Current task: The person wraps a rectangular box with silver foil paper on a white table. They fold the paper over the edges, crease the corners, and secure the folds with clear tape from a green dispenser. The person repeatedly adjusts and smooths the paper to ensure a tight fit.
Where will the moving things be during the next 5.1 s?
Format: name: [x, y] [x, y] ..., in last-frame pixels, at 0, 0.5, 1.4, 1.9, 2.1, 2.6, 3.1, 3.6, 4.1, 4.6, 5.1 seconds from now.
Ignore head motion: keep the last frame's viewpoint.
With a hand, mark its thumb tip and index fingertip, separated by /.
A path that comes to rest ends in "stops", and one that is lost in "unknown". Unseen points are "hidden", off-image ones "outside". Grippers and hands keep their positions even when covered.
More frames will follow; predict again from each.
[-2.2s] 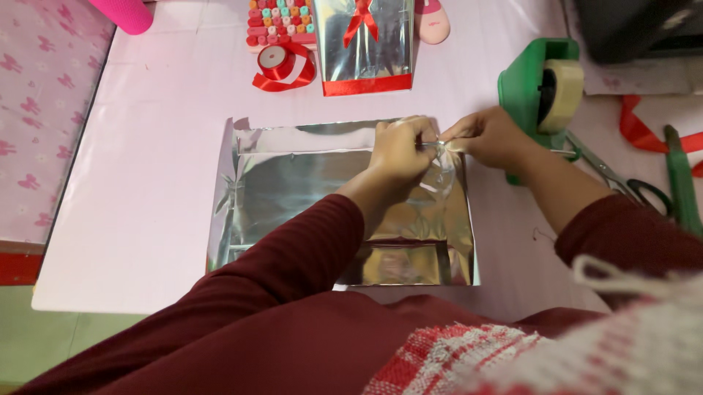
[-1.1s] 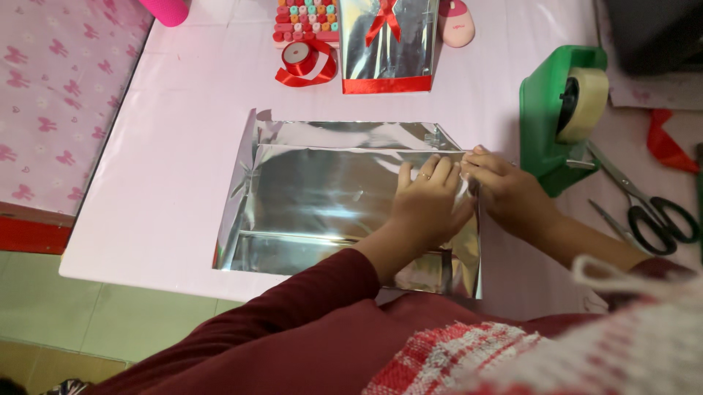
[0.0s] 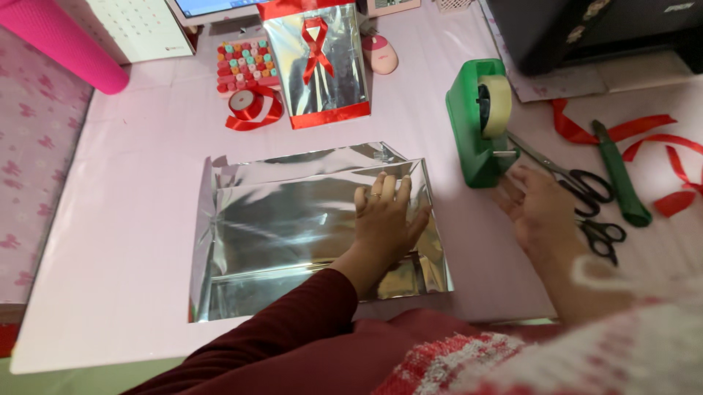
silver foil-wrapped box: [319, 228] [306, 223] [291, 234] [302, 225] [316, 218] [316, 232] [322, 222] [294, 210] [306, 216] [331, 225] [352, 231]
left hand: [426, 210]/[404, 176] [427, 209]/[405, 176] [417, 220]/[397, 198] [427, 216]/[410, 210] [431, 212]/[414, 201] [321, 189]/[301, 177] [212, 181]/[240, 180] [215, 174]/[248, 190] [222, 163]/[249, 189] [239, 195]/[259, 194] [247, 190]/[255, 184]
right hand: [523, 173]/[518, 164] [457, 172]/[458, 181] [382, 183]/[401, 174] [401, 173]/[422, 179] [406, 169]/[430, 177] [380, 163]/[403, 166] [272, 180]/[268, 171] [264, 193]/[258, 186] [260, 185]/[277, 175] [277, 179]/[293, 173] [271, 177]/[284, 167]

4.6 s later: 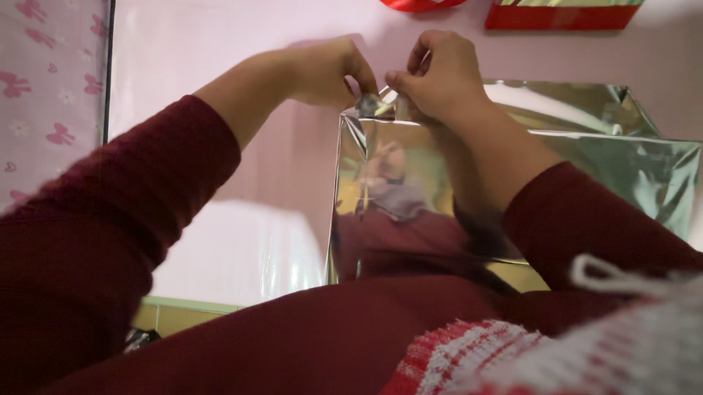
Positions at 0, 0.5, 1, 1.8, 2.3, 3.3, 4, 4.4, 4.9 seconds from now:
silver foil-wrapped box: [505, 192] [531, 203] [535, 208] [521, 207] [496, 197] [496, 197] [483, 178] [480, 171] [482, 179]
left hand: [338, 100]/[363, 99] [355, 96]/[367, 87] [339, 108]/[364, 63] [411, 44]/[385, 72] outside outside [335, 97]/[338, 94] [333, 102]/[339, 96] [336, 107]/[363, 100]
right hand: [392, 79]/[417, 72] [387, 77]/[411, 64] [386, 73]/[417, 66] [473, 37]/[483, 34] outside outside [371, 80]/[382, 11] [389, 72]/[396, 3] [385, 46]/[399, 0]

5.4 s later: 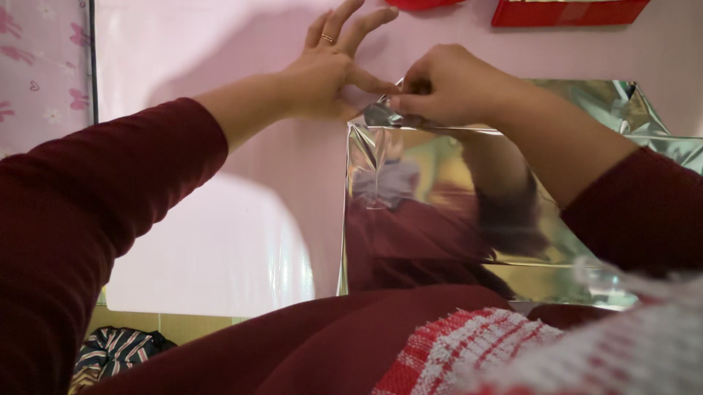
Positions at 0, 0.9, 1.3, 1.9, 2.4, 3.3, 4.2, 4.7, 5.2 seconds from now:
silver foil-wrapped box: [522, 197] [527, 199] [521, 192] [514, 194] [514, 184] [509, 181] [504, 176] [498, 184] [486, 165]
left hand: [367, 109]/[392, 98] [363, 113]/[401, 79] [361, 84]/[381, 70] [351, 122]/[361, 114] [348, 114]/[366, 106] [348, 133]/[353, 122] [354, 140]/[351, 117] [359, 126]/[332, 124] [343, 107]/[324, 96]
right hand: [399, 106]/[410, 100] [397, 98]/[439, 81] [421, 95]/[428, 77] [380, 135]/[370, 98] [389, 134]/[376, 109] [364, 127]/[369, 97] [417, 60]/[421, 43] outside outside

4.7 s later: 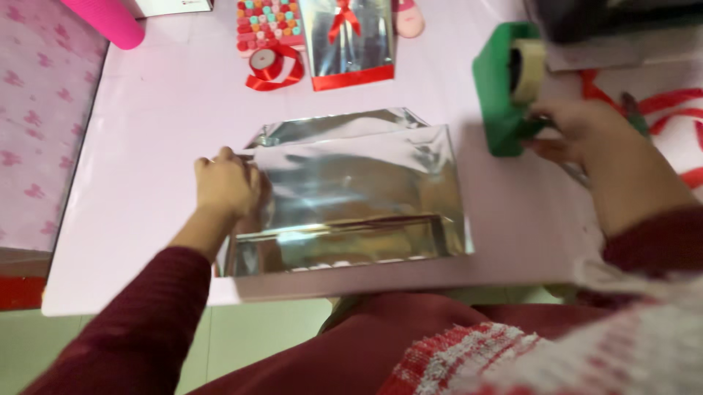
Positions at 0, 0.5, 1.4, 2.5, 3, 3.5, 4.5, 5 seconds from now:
silver foil-wrapped box: [346, 195] [346, 189] [333, 191] [322, 184] [318, 177] [321, 178] [321, 197] [289, 200]
left hand: [256, 168]/[244, 171] [252, 161]/[244, 158] [241, 178]/[236, 159] [254, 171]/[236, 151] [254, 171]/[234, 152] [249, 171]/[224, 144] [409, 218]/[375, 163] [353, 275]/[353, 236]
right hand: [534, 110]/[534, 118] [529, 122]/[521, 137] [253, 124]/[264, 109] [241, 139]/[252, 123] [237, 147]/[263, 132] [248, 141]/[282, 118] [413, 163]/[429, 167] [363, 258]/[369, 269]

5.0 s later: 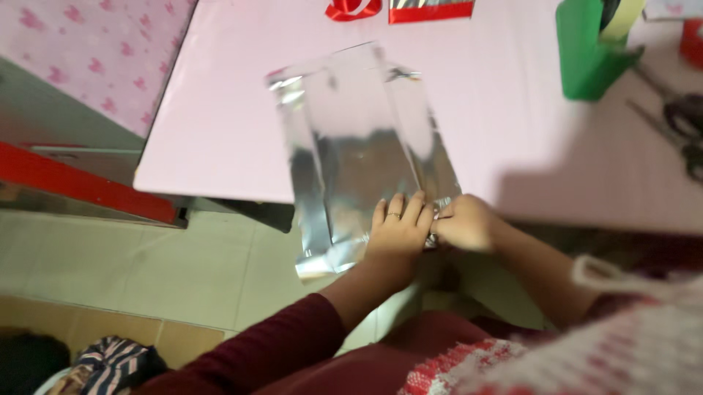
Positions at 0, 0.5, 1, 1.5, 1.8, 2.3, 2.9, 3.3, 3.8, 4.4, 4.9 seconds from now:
silver foil-wrapped box: [362, 159] [373, 144] [411, 126] [421, 156] [423, 161] [428, 181] [438, 173] [437, 171] [434, 165] [424, 159] [419, 150]
left hand: [425, 241]/[431, 201] [286, 255]/[317, 209] [333, 223]/[284, 166] [337, 257]/[295, 193] [328, 249]/[316, 216] [320, 249]/[317, 235] [315, 227]/[312, 219] [314, 220]/[312, 209] [314, 220]/[311, 209] [317, 191]/[291, 178] [312, 176]/[290, 166]
right hand: [435, 225]/[439, 238] [398, 208]/[394, 201] [541, 144]/[554, 97] [508, 261]/[532, 211] [502, 269]/[516, 228] [534, 258]/[536, 244] [548, 244]/[545, 234] [543, 263]/[544, 231] [524, 245]/[527, 228] [514, 214]/[538, 211] [495, 198]/[518, 202]

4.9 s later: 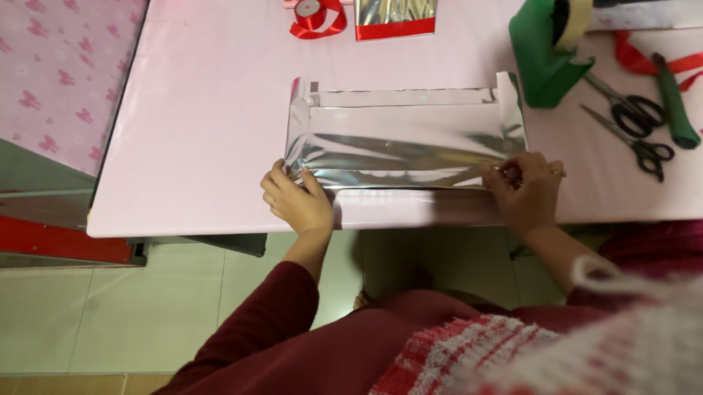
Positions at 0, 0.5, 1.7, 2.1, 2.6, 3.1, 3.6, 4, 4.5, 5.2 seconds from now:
silver foil-wrapped box: [406, 138] [409, 133] [427, 140] [419, 140] [414, 143] [423, 148] [429, 146] [429, 146] [436, 148] [414, 138]
left hand: [306, 170]/[283, 162] [482, 219]/[489, 186] [504, 222]/[493, 176] [500, 234]/[500, 179] [501, 246]/[508, 186] [523, 242]/[493, 174] [586, 150]/[568, 115] [551, 80]/[550, 80] [346, 182]/[310, 170] [338, 203]/[310, 183]
right hand: [484, 172]/[505, 174] [489, 167]/[512, 171] [535, 116]/[529, 122] [482, 164]/[488, 167] [494, 177]/[521, 159] [552, 73]/[577, 66] [595, 60]/[583, 62] [556, 81]/[552, 94] [433, 93]/[434, 95] [347, 171]/[346, 180]

